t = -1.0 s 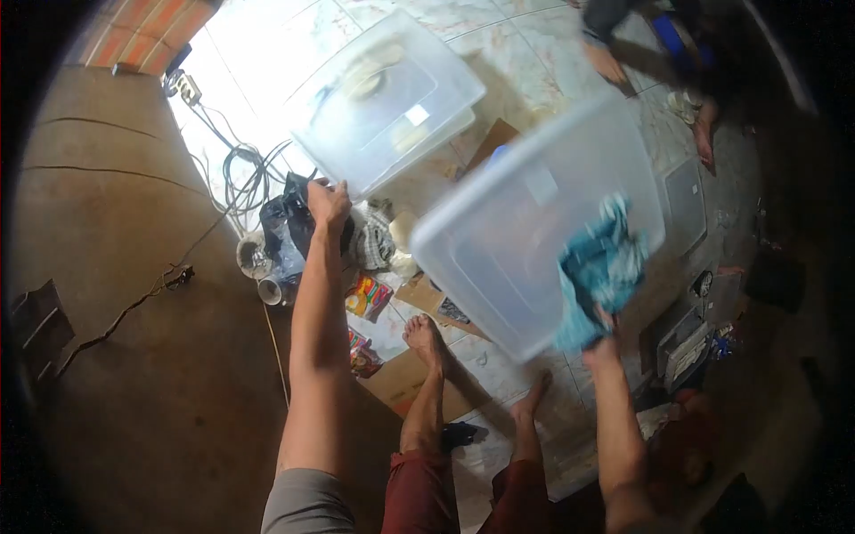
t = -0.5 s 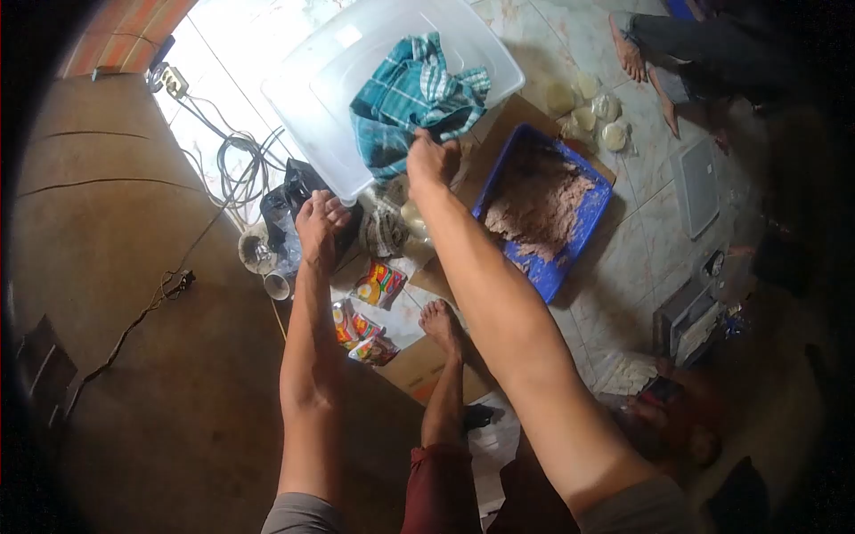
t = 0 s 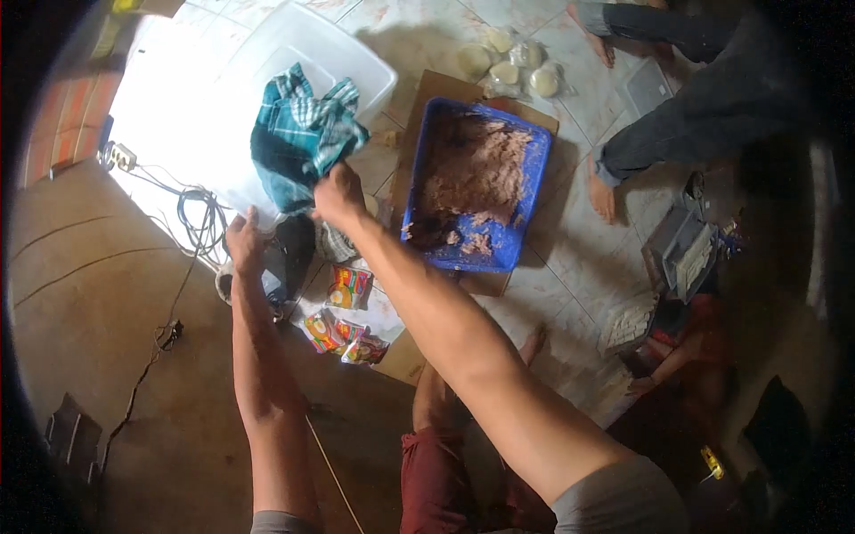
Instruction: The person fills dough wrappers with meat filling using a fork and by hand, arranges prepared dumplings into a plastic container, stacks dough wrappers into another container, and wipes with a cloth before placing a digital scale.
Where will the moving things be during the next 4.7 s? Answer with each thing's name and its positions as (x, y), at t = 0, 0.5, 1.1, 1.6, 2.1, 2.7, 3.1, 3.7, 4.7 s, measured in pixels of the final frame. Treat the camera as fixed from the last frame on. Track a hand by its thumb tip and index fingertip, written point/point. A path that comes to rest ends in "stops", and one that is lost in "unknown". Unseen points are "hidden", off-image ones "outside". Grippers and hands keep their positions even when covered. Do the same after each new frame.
teal plaid cloth: (303, 133) (432, 292) (376, 400) (384, 342) (407, 303) (436, 310) (427, 344) (440, 363) (288, 135)
grey and white checked cloth: (337, 243) (337, 243) (337, 243) (337, 243) (337, 243) (332, 233) (406, 298) (421, 311) (298, 85)
left hand: (251, 206)/(257, 213) (406, 329)/(424, 315) (357, 325)/(375, 323) (378, 334)/(396, 332) (366, 315)/(389, 310) (346, 258)/(336, 251) (307, 289)/(291, 261) (234, 240)/(234, 219) (300, 230)/(266, 212)
right hand: (317, 186)/(328, 181) (410, 322)/(418, 322) (421, 405)/(415, 401) (427, 345)/(418, 322) (406, 330)/(413, 309) (426, 319)/(430, 308) (409, 313)/(405, 306) (432, 321)/(424, 317) (477, 350)/(475, 352)

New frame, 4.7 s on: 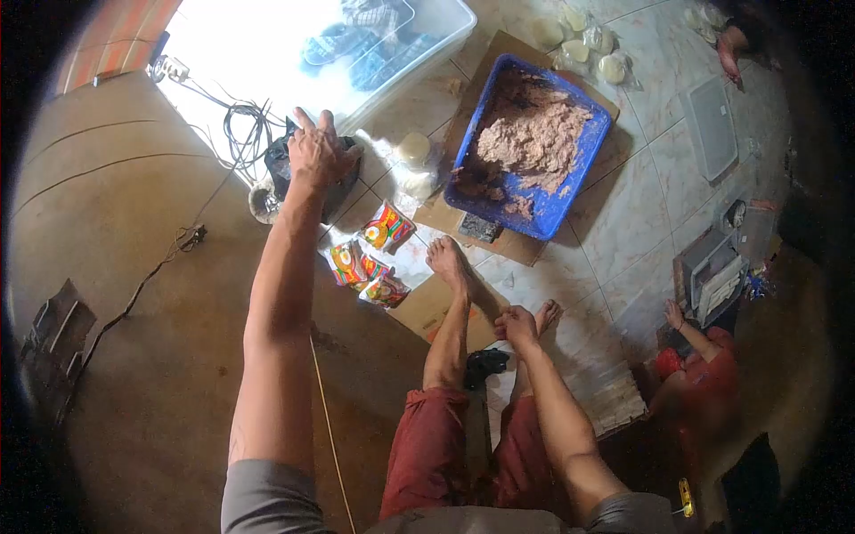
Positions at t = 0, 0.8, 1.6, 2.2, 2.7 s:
small digital scale: (478, 228) (478, 228) (481, 218) (477, 263) (503, 257)
left hand: (352, 145)/(321, 122) (427, 328)/(410, 325) (479, 227)/(463, 220) (482, 270)/(484, 259) (450, 266)/(439, 269)
right hand: (499, 309)/(496, 311) (548, 302)/(547, 302) (582, 280)/(581, 272) (497, 283)/(495, 259) (519, 268)/(517, 261)

